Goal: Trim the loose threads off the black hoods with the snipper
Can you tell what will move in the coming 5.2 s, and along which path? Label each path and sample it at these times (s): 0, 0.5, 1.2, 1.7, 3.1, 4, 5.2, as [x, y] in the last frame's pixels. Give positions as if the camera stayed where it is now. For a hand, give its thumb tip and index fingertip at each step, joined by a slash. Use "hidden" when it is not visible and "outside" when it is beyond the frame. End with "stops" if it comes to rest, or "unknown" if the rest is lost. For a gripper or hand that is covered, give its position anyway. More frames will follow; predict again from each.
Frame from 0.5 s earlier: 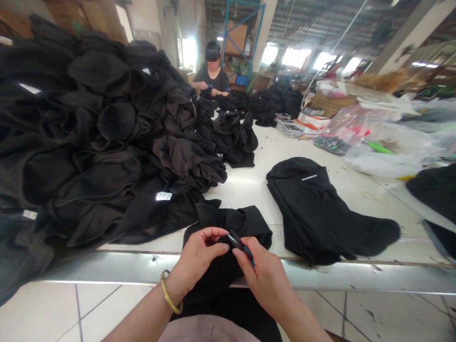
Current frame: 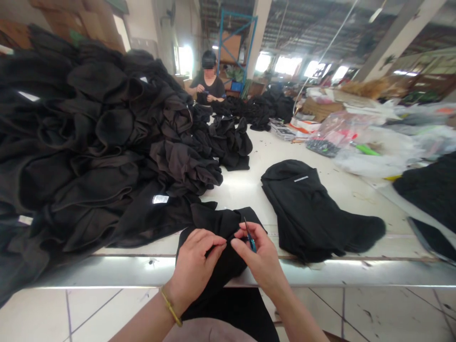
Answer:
thread snipper with teal handle: [250, 237] [258, 243] [248, 260] [246, 262] [229, 256] [220, 261] [240, 259]
black fabric hood: [222, 245] [227, 248] [225, 242] [224, 244] [215, 239] [218, 242] [221, 241]
left hand: [221, 244]/[225, 245] [227, 245]/[229, 244] [221, 253]/[226, 257] [222, 252]/[227, 256] [195, 248]/[196, 239] [205, 253]/[199, 239] [212, 226]/[211, 239]
right hand: [236, 237]/[240, 228] [242, 245]/[246, 235] [244, 262]/[240, 258] [244, 263]/[238, 263] [224, 257]/[220, 241] [214, 263]/[216, 254] [229, 260]/[232, 247]

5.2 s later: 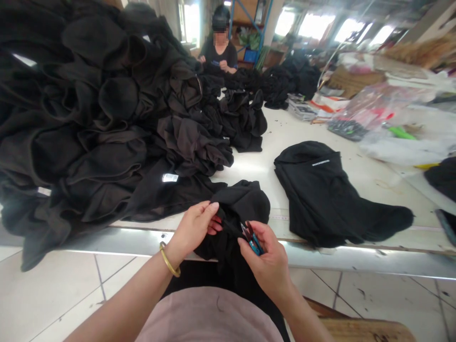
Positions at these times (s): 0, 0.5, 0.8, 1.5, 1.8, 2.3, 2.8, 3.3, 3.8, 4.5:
thread snipper with teal handle: [252, 239] [245, 240] [243, 238] [243, 241] [257, 243] [271, 239] [272, 212] [423, 176] [286, 216] [247, 267]
black fabric hood: [233, 221] [233, 231] [234, 232] [233, 233] [233, 234] [235, 236] [232, 227] [268, 256] [231, 214] [234, 211]
left hand: [224, 206]/[222, 218] [223, 211]/[222, 205] [225, 214]/[224, 209] [224, 217]/[223, 209] [223, 217]/[223, 211] [226, 218]/[225, 212] [227, 245]/[240, 228] [243, 221]/[242, 218] [214, 251]/[201, 263] [223, 227]/[224, 231]
right hand: [241, 240]/[244, 228] [240, 241]/[238, 234] [240, 240]/[239, 232] [241, 242]/[239, 237] [242, 242]/[248, 227] [265, 252]/[253, 234] [263, 211]/[266, 205] [345, 175]/[337, 154] [273, 213]/[277, 208] [243, 275]/[241, 253]

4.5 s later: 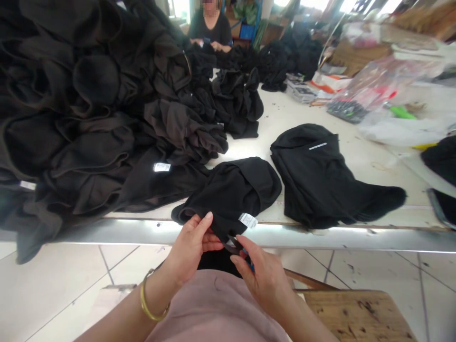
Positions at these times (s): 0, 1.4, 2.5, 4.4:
thread snipper with teal handle: [239, 251] [259, 237] [249, 244] hidden
left hand: [215, 214]/[217, 218] [227, 224]/[230, 215] [227, 224]/[232, 215] unknown
right hand: [236, 258]/[234, 238] [252, 238]/[249, 224] [243, 243]/[241, 235] unknown

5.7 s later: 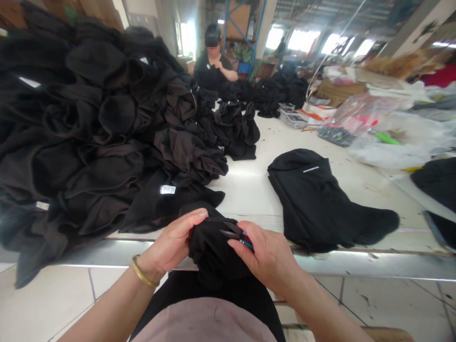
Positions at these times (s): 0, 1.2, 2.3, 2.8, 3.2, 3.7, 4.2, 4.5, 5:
thread snipper with teal handle: [239, 236] [254, 217] [269, 224] [342, 188] [349, 208] [361, 243] [282, 239] [302, 240] [285, 239]
black fabric hood: [217, 245] [229, 247] [230, 253] [240, 184] [248, 323] [253, 209] [227, 274] [222, 269] [221, 269]
left hand: [207, 215]/[207, 216] [214, 217]/[219, 220] [215, 230]/[220, 222] unknown
right hand: [234, 241]/[237, 229] [243, 223]/[247, 213] [266, 226]/[263, 222] [328, 192]/[322, 189] unknown

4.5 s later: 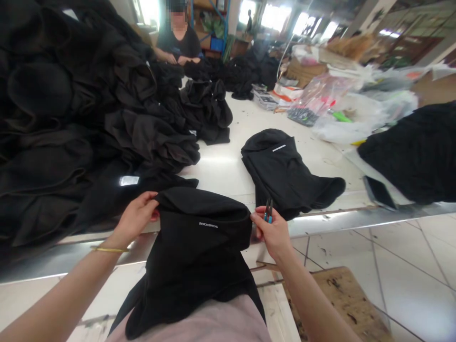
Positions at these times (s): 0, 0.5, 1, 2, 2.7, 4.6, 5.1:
thread snipper with teal handle: [269, 213] [255, 214] [256, 194] [242, 213] [244, 218] [322, 178] [304, 183]
black fabric hood: [196, 252] [193, 254] [196, 256] [197, 260] [200, 249] [277, 176] [284, 174]
left hand: [164, 199]/[165, 198] [154, 203]/[162, 188] [232, 204]/[231, 204] [232, 204]/[231, 208] [180, 212]/[174, 205] unknown
right hand: [251, 212]/[258, 211] [243, 212]/[249, 210] [242, 196]/[246, 194] [243, 210]/[245, 222] [240, 224]/[239, 218] [321, 178]/[317, 180] unknown

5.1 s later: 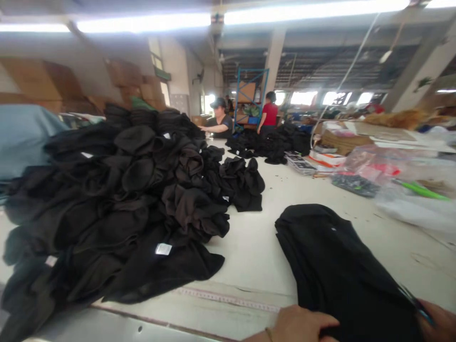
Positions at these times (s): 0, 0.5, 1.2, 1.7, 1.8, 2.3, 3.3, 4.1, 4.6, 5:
thread snipper with teal handle: [377, 306] [328, 312] [244, 291] [234, 335] [226, 322] [202, 322] [224, 319] [209, 328] [213, 304] [207, 340]
black fabric hood: [158, 269] [158, 286] outside outside outside outside outside stops
left hand: outside/[338, 326] [209, 301]/[212, 296] [192, 330]/[191, 307] [187, 333]/[191, 329] [185, 333]/[190, 325] [187, 336]/[193, 328] [186, 331]/[191, 323] [188, 333]/[195, 319] stops

